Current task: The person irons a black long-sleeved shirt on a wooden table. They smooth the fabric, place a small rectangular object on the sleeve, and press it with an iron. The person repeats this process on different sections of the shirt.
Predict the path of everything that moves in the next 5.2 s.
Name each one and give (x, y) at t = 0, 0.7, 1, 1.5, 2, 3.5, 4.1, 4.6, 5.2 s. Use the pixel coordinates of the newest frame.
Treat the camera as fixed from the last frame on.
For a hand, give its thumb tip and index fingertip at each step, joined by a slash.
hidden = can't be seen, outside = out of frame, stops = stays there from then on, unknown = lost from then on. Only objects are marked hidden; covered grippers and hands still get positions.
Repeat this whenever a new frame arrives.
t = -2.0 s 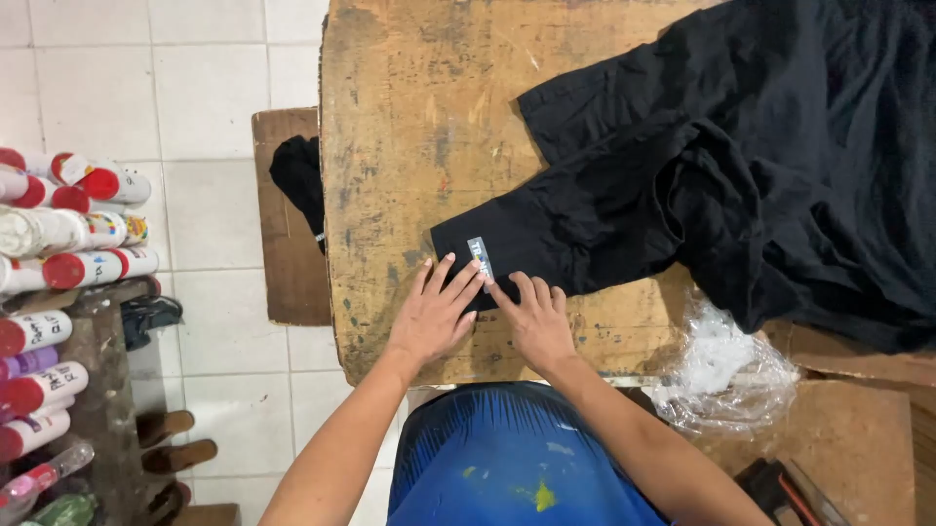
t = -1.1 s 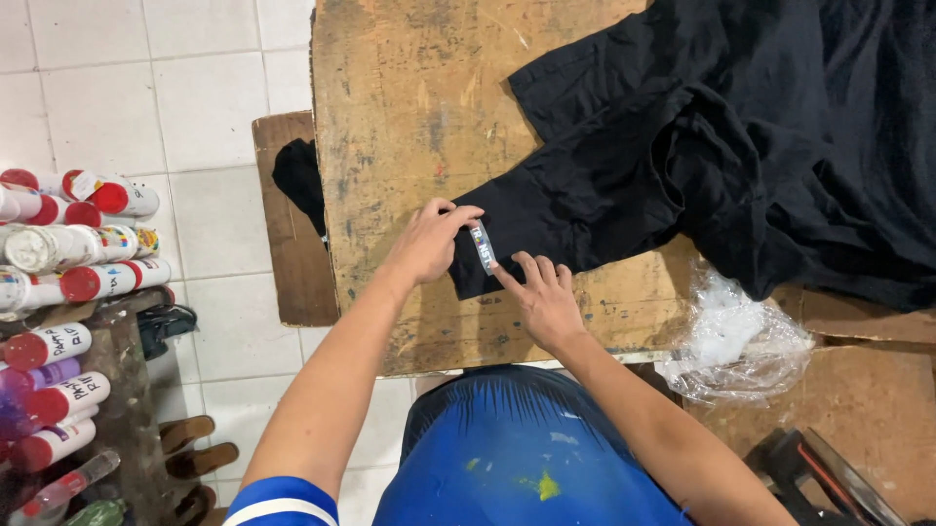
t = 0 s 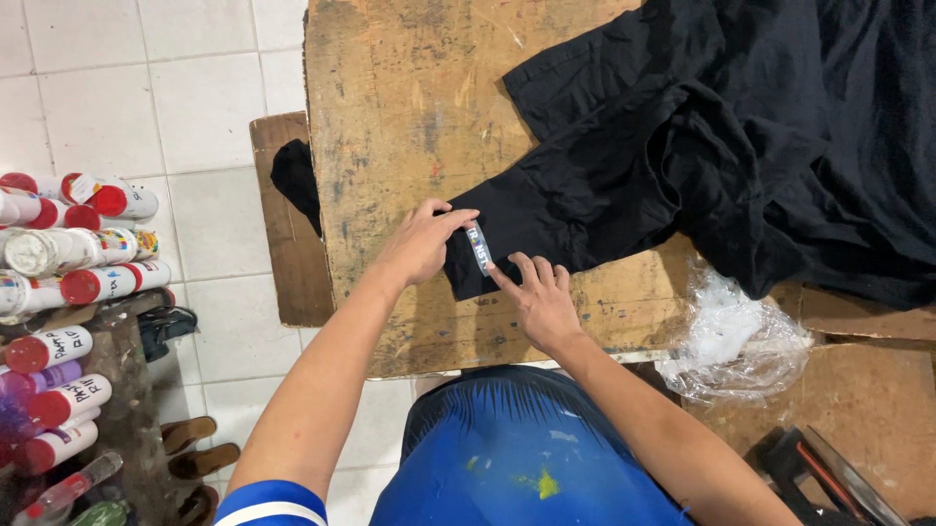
clothes iron: (825, 479) (825, 479) (825, 479) (841, 496) (858, 484) (508, 301) (498, 298) (491, 280) (484, 273)
left hand: (430, 241)/(466, 225) (465, 285)/(481, 257) (466, 285)/(485, 253) (464, 287)/(484, 252) (465, 289)/(485, 254) (460, 287)/(478, 255) (452, 276)/(472, 229) (450, 271)/(469, 226) (448, 265)/(466, 222)
right hand: (528, 289)/(492, 268) (526, 291)/(493, 270) (585, 377)/(583, 346) (789, 494)/(806, 524) (888, 511)/(882, 523) (508, 310)/(539, 316) (501, 300)/(533, 308) (496, 291)/(527, 296) (496, 282)/(527, 290)

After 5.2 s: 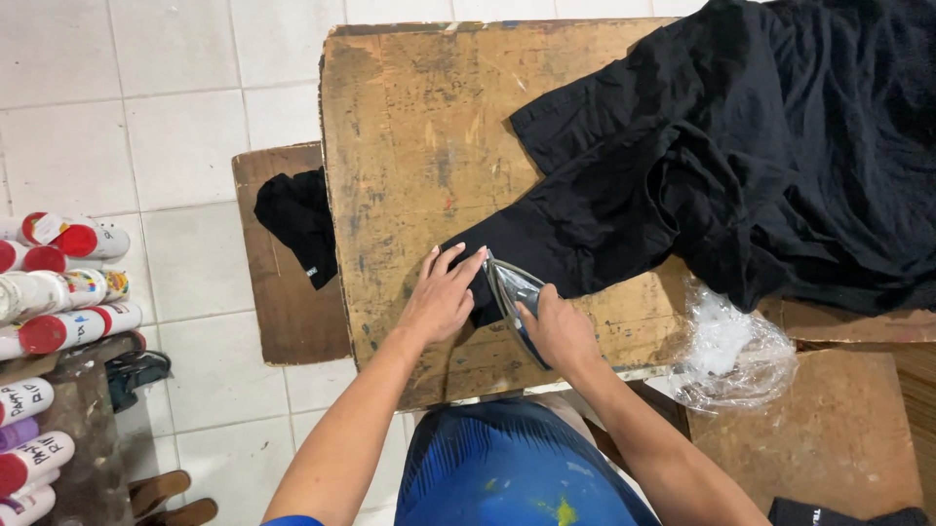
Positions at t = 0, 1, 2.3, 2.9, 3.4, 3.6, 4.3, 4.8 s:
clothes iron: (522, 301) (515, 289) (525, 315) (530, 326) (585, 392) (691, 466) (851, 471) (838, 499)
left hand: (467, 294)/(483, 252) (457, 308)/(453, 269) (458, 309)/(453, 271) (456, 310)/(453, 271) (463, 355)/(444, 317) (477, 391)/(457, 357) (476, 382)/(448, 342) (465, 353)/(455, 316)
right hand: (516, 309)/(545, 315) (505, 298)/(535, 301) (517, 321)/(547, 329) (521, 335)/(551, 342) (579, 405)/(605, 397) (708, 451)/(708, 466) (881, 509)/(861, 503) (818, 515)/outside

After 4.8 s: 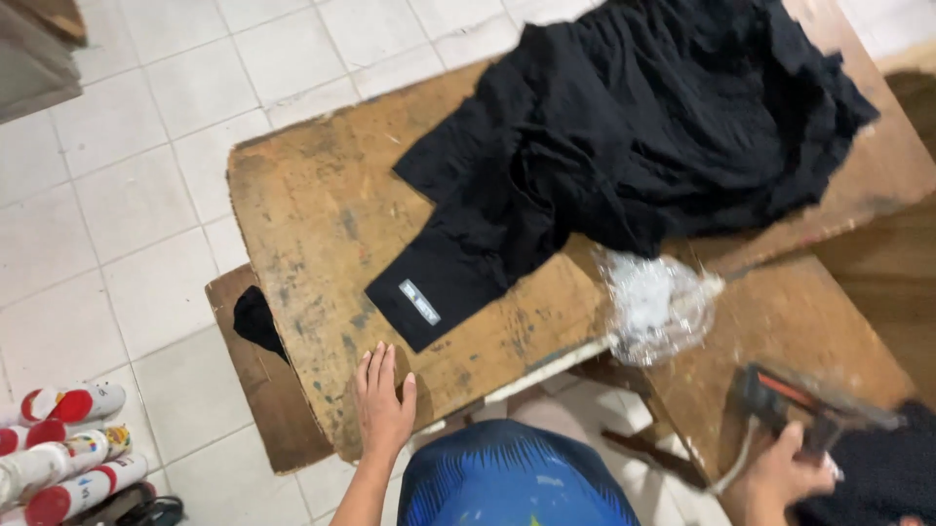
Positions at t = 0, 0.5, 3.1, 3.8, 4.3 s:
black shirt with label: (534, 190) (547, 201) outside (123, 386) (55, 382)
small rectangular label: (420, 302) (420, 302) outside (194, 456) (171, 408)
left hand: (408, 377)/(391, 347) (404, 315)/(395, 319) outside (197, 479)/(209, 474) (146, 480)/(138, 480)
right hand: (799, 429)/(814, 452) (536, 214)/(542, 202) outside (176, 315)/(185, 316) (113, 351)/(105, 341)

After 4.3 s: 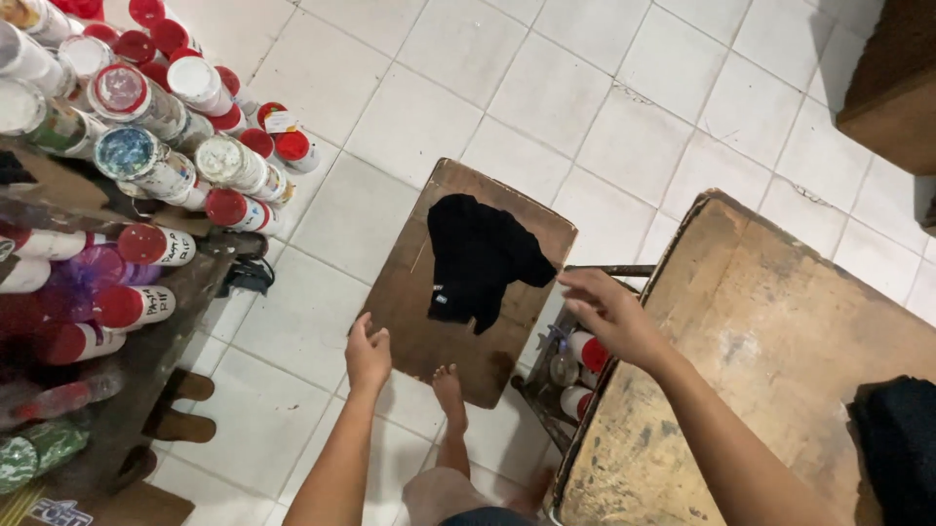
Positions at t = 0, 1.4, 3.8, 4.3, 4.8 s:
plain black shirt: hidden outside outside outside (804, 438)
left hand: (384, 333)/(368, 318) (680, 490)/(645, 444) outside outside (641, 476)/(650, 466)
right hand: (569, 303)/(558, 279) outside outside outside outside

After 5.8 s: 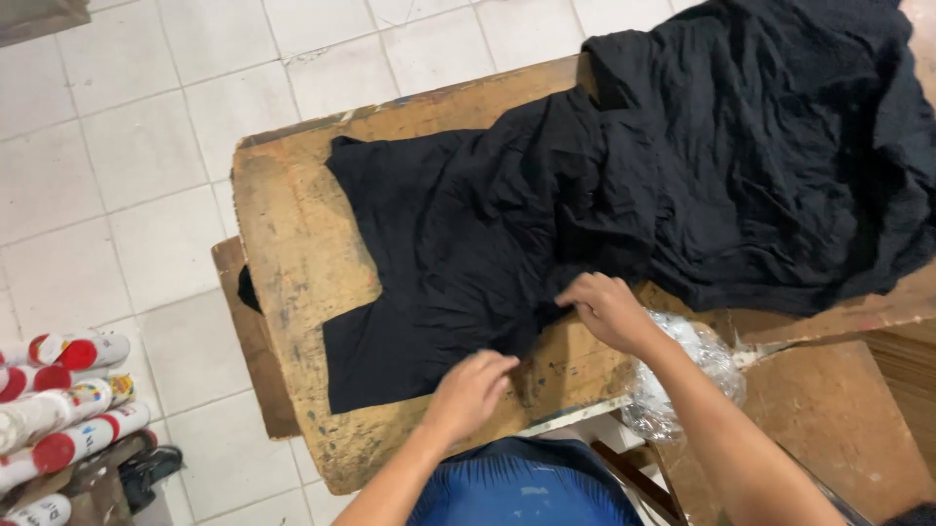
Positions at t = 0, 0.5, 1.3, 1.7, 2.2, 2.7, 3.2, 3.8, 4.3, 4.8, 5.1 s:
plain black shirt: (475, 248) (481, 265) (482, 271) (492, 253) (482, 242) (491, 245) (496, 250) stops
left hand: (504, 380)/(518, 362) (335, 397)/(320, 378) (327, 380)/(325, 361) (343, 346)/(354, 335) (313, 343)/(316, 334) (394, 363)/(372, 323) (400, 366)/(366, 327) (437, 428)/(446, 375) (432, 426)/(438, 390) (429, 431)/(434, 411) (439, 420)/(447, 378)
right hand: (581, 310)/(565, 309) (558, 369)/(573, 370) (504, 371)/(525, 368) (403, 309)/(396, 295) (412, 339)/(389, 320) (418, 345)/(394, 305) (453, 369)/(429, 334) (502, 388)/(492, 386) (500, 393)/(502, 391) (503, 378)/(500, 380) (501, 380)/(498, 385)

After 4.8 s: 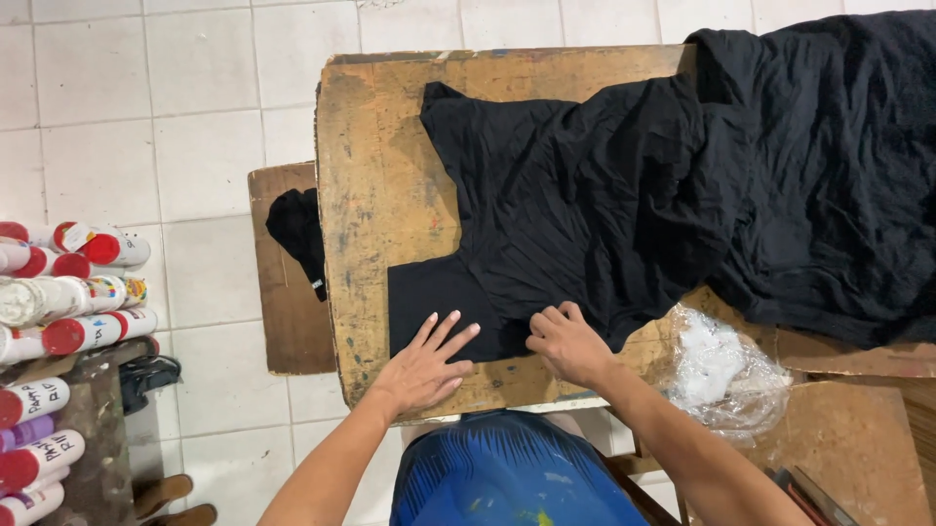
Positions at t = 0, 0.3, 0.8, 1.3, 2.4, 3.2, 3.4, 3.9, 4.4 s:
left hand: (462, 382)/(470, 365) (474, 374)/(492, 334) (475, 391)/(504, 367) (470, 410)/(494, 368) (425, 394)/(446, 366) (484, 403)/(510, 364) (491, 392)/(519, 371) (473, 330)/(462, 276) (480, 406)/(493, 362)
right hand: (544, 347)/(542, 348) (542, 349)/(539, 352) (541, 354)/(536, 354) (547, 359)/(541, 359) (554, 363)/(545, 357) (551, 363)/(544, 364) (558, 367)/(548, 363) (614, 449)/(603, 434) outside

